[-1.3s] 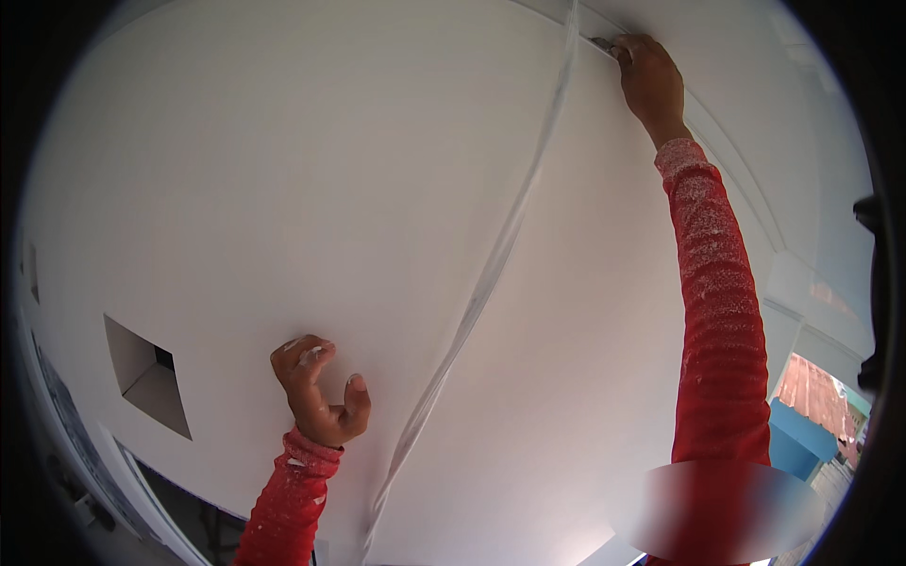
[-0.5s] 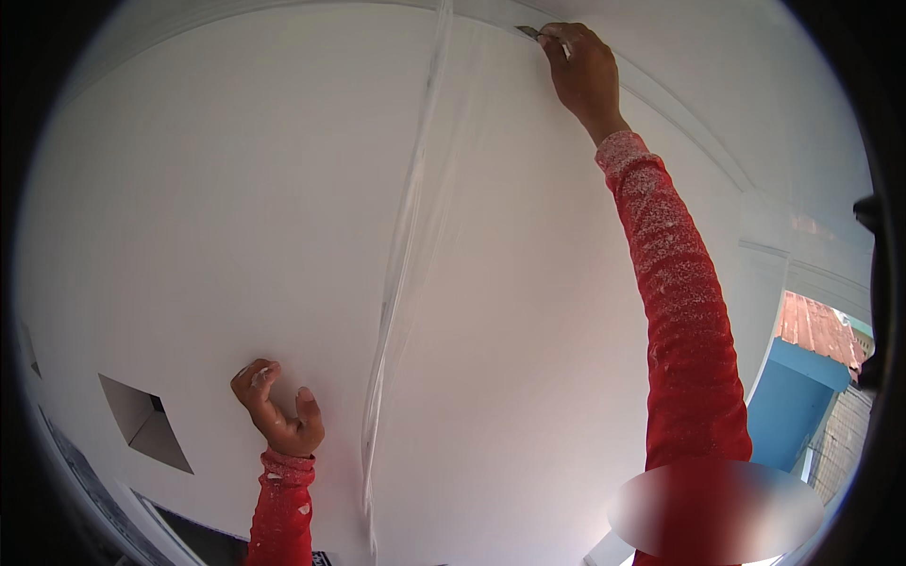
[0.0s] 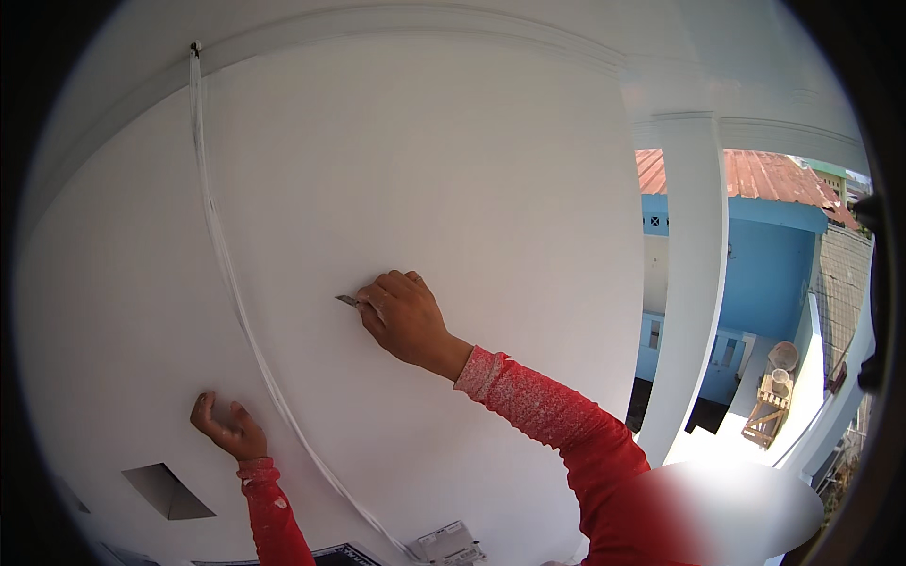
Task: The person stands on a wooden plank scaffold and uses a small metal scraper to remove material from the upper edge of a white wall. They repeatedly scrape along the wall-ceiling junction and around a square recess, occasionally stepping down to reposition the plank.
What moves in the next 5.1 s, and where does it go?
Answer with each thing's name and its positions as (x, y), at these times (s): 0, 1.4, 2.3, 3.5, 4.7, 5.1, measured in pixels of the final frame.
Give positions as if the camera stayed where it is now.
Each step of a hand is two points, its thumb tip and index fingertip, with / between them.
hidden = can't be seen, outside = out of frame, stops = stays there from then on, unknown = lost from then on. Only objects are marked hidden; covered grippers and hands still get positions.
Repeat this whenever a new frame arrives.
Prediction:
small metal scraper: (348, 300) (515, 132) (586, 109) (551, 249) (383, 208) (465, 380)
left hand: (226, 399)/(205, 390) outside outside outside outside outside
right hand: (364, 308)/(364, 301) (477, 146)/(481, 141) (560, 103)/(561, 104) (558, 257)/(562, 256) (402, 207)/(399, 199) (537, 554)/(535, 554)

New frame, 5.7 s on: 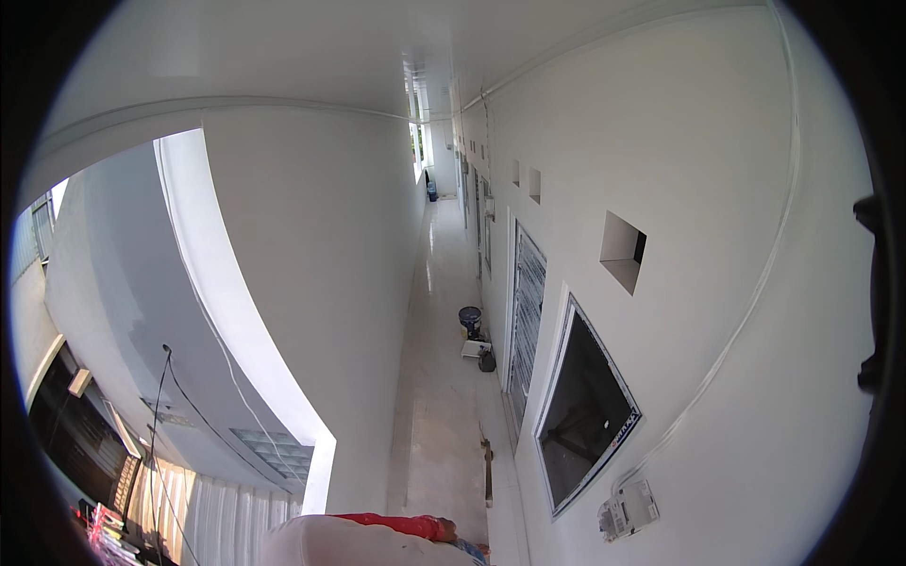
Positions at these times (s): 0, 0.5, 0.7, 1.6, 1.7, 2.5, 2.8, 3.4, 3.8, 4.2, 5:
left hand: (460, 543)/(452, 539) (498, 547)/(490, 543) outside outside outside outside outside/(492, 561) outside outside outside outside

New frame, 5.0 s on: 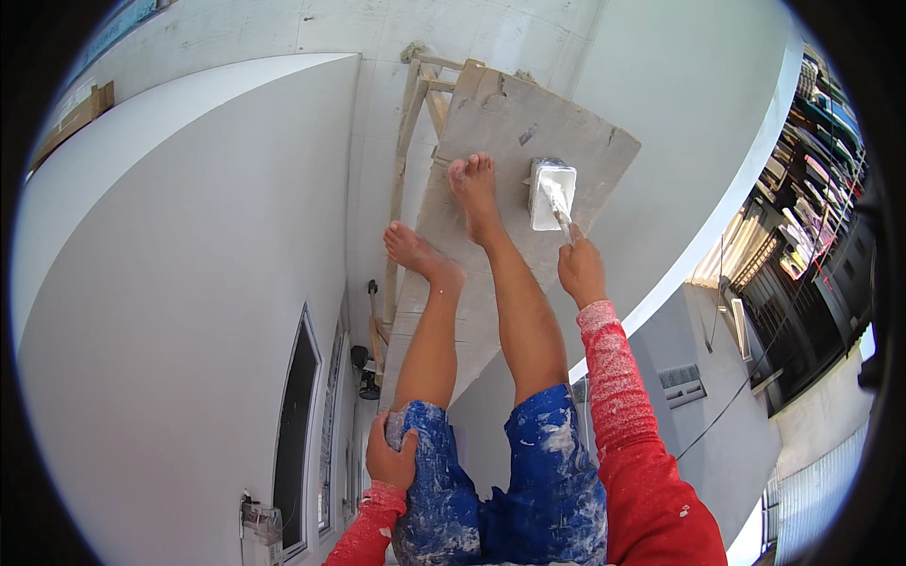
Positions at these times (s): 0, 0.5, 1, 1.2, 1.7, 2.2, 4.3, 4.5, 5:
paint-covered brush: (559, 209) (558, 218) (560, 223) (545, 233) stops
left hand: (413, 433)/(387, 411) (410, 432)/(386, 412) (396, 422)/(375, 405) (365, 399)/(361, 390) (136, 295)/(139, 287) unknown
right hand: (556, 237)/(569, 224) (556, 241)/(562, 214) (558, 232)/(568, 222) (562, 192)/(572, 180) (504, 86)/(525, 84) (478, 86)/(504, 87) (544, 241)/(570, 232) (525, 146)/(550, 128) (473, 69)/(483, 68)

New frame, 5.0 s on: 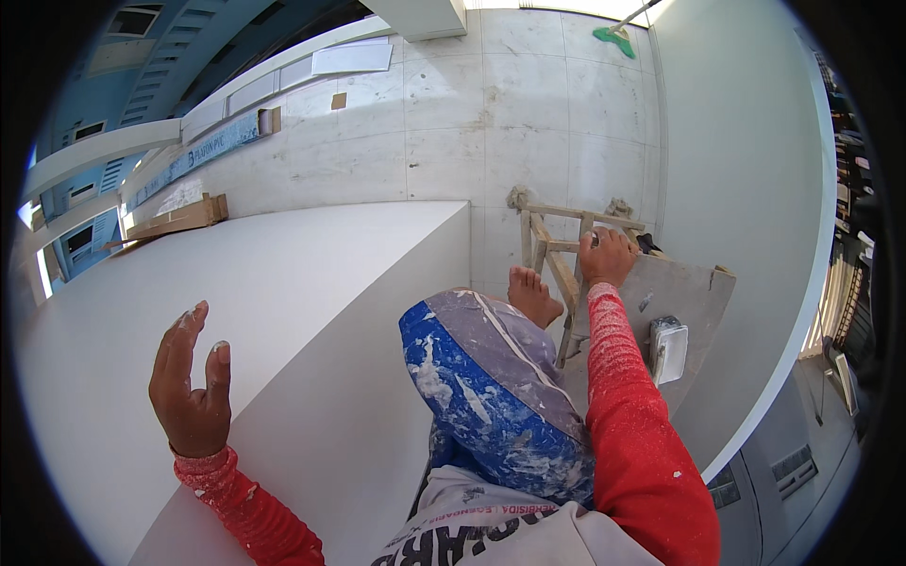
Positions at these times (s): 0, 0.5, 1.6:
left hand: (215, 340)/(196, 310) (234, 364)/(220, 330) (186, 388)/(159, 357)
right hand: (590, 236)/(597, 233) (589, 244)/(596, 240) (590, 269)/(596, 261)

